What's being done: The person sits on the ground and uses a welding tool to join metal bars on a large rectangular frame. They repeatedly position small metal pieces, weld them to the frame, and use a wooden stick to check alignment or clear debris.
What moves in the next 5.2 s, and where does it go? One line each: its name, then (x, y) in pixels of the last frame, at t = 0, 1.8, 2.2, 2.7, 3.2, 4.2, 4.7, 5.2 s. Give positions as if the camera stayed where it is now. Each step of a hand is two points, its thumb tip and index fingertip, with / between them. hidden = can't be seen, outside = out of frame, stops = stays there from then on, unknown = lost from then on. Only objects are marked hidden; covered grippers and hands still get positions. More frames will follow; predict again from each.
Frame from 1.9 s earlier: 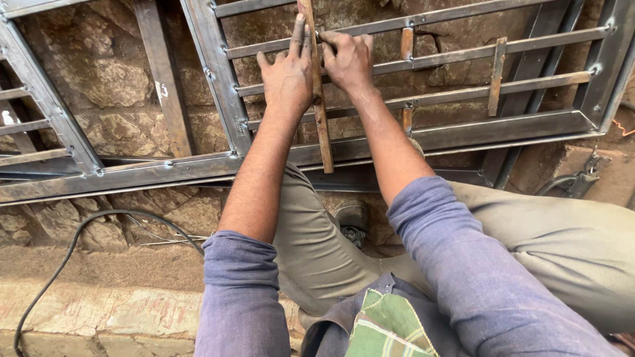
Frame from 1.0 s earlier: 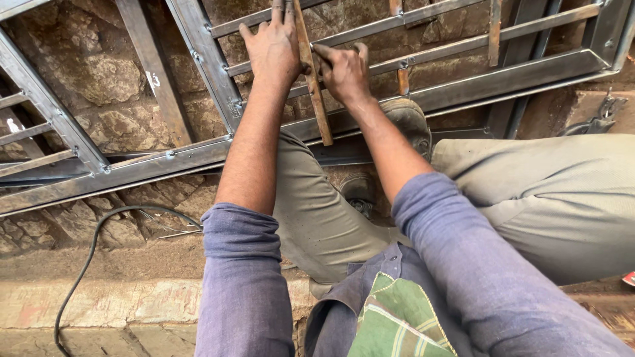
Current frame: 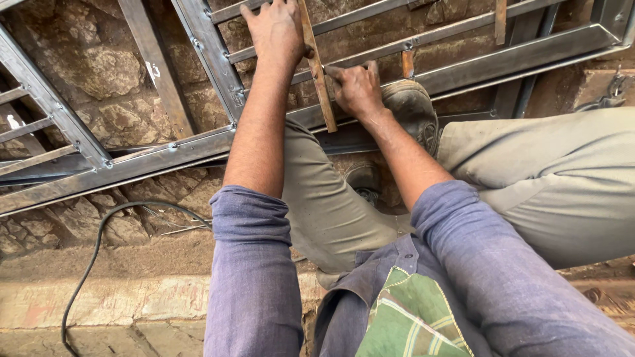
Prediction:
long brown wooden stick: (314, 58) (218, 20) (208, 19) (207, 43) stops
thin white chalk marker: (324, 67) outside outside outside outside stops
black welding electrode holder: (609, 97) (609, 97) (609, 97) (609, 97) (609, 97) (609, 97) (609, 97) (579, 108)
left hand: (309, 55)/(288, 2) outside outside outside outside outside outside outside
right hand: (334, 80)/(327, 72) outside unknown

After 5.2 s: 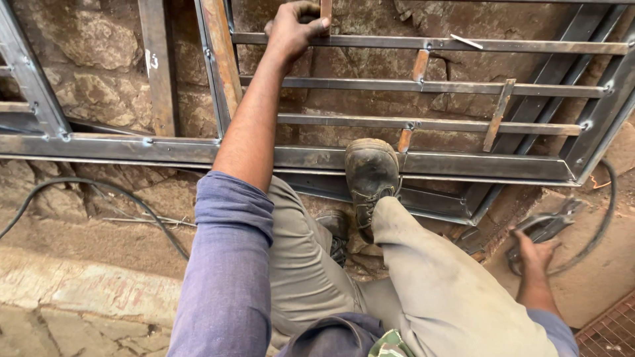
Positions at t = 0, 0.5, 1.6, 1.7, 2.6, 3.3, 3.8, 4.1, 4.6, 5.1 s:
black welding electrode holder: (544, 228) (530, 128) (379, 43) (379, 43) (377, 40) (374, 44) (376, 44) (377, 52) (377, 54) (375, 41)
left hand: (329, 22)/(324, 10) (335, 32)/(329, 15) (333, 36)/(327, 23) (334, 37)/(327, 23) (332, 32)/(326, 22) (333, 36)/(325, 32) (336, 35)/(330, 22) stops
right hand: (508, 223)/(564, 232) (499, 190)/(501, 152) (372, 106)/(407, 35) (373, 104)/(406, 35) (372, 102)/(403, 33) (371, 104)/(396, 35) (363, 105)/(396, 35) (369, 91)/(385, 42) (368, 98)/(391, 38) (370, 102)/(403, 31)

